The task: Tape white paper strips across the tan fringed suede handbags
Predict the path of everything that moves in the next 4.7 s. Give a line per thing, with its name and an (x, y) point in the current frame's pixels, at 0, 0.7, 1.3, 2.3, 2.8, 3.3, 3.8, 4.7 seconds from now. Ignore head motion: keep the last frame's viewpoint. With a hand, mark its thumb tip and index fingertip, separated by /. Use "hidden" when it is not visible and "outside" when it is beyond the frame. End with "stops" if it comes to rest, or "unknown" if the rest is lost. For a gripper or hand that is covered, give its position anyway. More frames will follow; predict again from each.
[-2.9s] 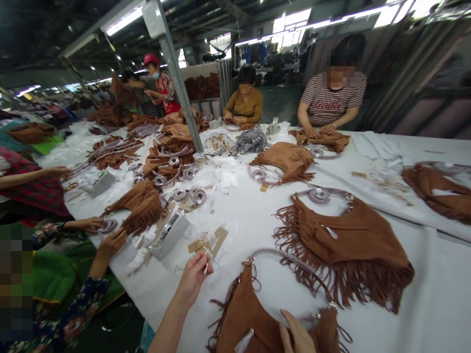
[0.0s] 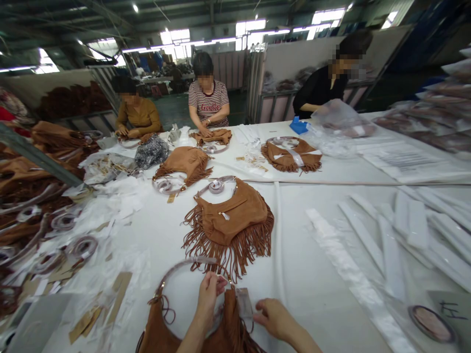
tan fringed suede handbag: (191, 341) (191, 341) (201, 332) (178, 339) (163, 349) (159, 348) (154, 347) (153, 337)
brown paper hang tag: (244, 302) (240, 296) (236, 292) hidden hidden hidden hidden hidden
right hand: (255, 311)/(253, 309) (229, 272)/(228, 281) (242, 289)/(241, 282) (233, 285)/(228, 285) (245, 279)/(246, 281) unknown

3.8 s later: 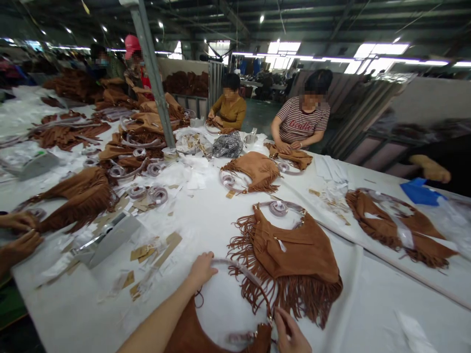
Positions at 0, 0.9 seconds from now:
tan fringed suede handbag: (199, 339) (195, 325)
left hand: (214, 267)/(212, 257) (222, 264)/(220, 265)
right hand: (277, 315)/(275, 310) (258, 287)/(259, 301)

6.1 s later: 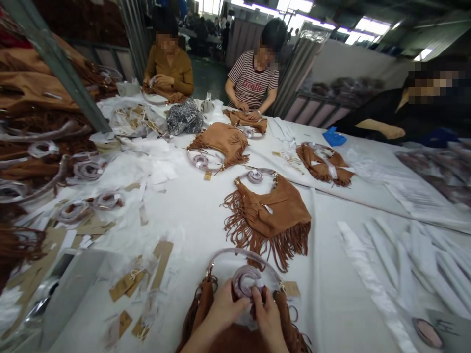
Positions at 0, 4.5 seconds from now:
left hand: (245, 295)/(243, 285) (218, 227)/(219, 218)
right hand: (255, 284)/(253, 291) (280, 176)/(280, 175)

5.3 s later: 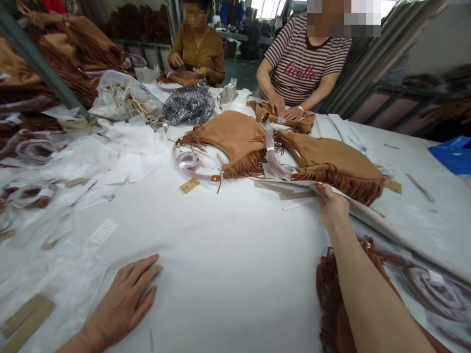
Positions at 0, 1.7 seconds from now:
right hand: (326, 185)/(321, 185) outside

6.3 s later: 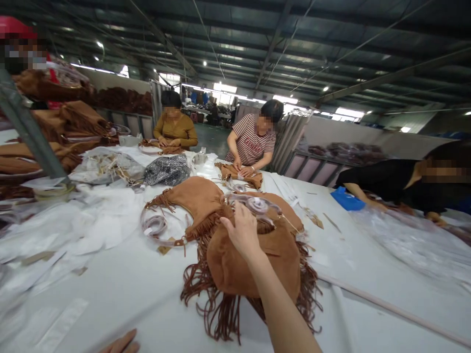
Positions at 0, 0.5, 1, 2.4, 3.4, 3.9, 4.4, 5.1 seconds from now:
tan fringed suede handbag with zipper: (254, 255) (241, 263) stops

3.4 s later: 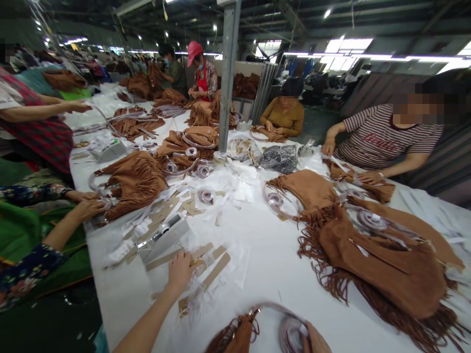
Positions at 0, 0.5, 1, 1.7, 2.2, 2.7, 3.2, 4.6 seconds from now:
coiled plastic-wrapped strap: hidden hidden (294, 344) outside (293, 346) (302, 352) (295, 344) (297, 343)

